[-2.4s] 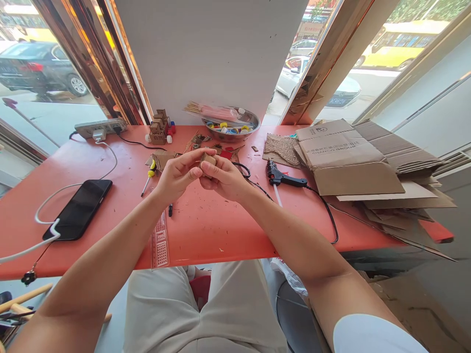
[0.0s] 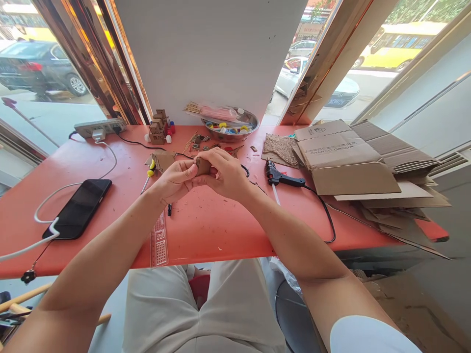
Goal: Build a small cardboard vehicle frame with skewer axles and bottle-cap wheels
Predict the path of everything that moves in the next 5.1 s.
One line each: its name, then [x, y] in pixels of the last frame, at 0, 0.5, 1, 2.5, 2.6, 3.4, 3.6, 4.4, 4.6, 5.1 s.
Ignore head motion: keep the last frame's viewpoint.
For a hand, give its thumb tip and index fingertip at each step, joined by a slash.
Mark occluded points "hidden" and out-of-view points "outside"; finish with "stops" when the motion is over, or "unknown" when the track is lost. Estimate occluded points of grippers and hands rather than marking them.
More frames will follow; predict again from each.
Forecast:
small brown cardboard piece: [203, 167] [205, 168] [210, 161] [202, 166] [201, 163] [204, 167] [203, 173] [203, 178] stops
left hand: [201, 165]/[197, 173] [200, 165]/[199, 172] [208, 159]/[211, 173] [211, 155]/[193, 173] [207, 152]/[189, 170] [203, 174]/[200, 163] [202, 178]/[197, 171] [197, 183]/[197, 173] stops
right hand: [187, 178]/[188, 161] [191, 165]/[191, 172] [208, 145]/[201, 163] [200, 150]/[209, 175] [199, 150]/[201, 172] [196, 178]/[199, 169] [199, 182]/[195, 171] [209, 182]/[206, 174] stops

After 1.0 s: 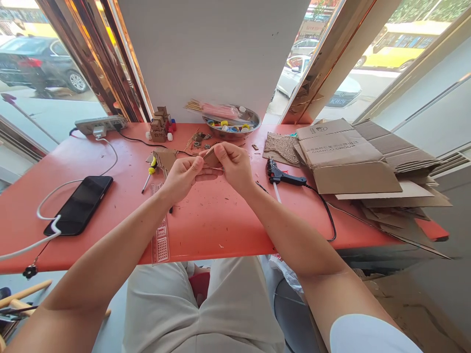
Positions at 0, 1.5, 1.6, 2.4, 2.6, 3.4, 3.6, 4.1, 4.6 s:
small brown cardboard piece: [212, 159] [204, 164] [202, 161] [205, 166] [203, 171] [204, 176] stops
left hand: [210, 157]/[212, 171] [212, 153]/[194, 171] [208, 150]/[191, 168] [204, 173]/[201, 162] [203, 176]/[198, 169] [197, 181]/[197, 171] [198, 182]/[197, 172] [197, 182]/[197, 173] [198, 179]/[200, 168]
right hand: [210, 142]/[203, 161] [202, 148]/[211, 173] [201, 148]/[202, 170] [197, 176]/[200, 167] [200, 180]/[196, 169] [210, 180]/[207, 172] stops

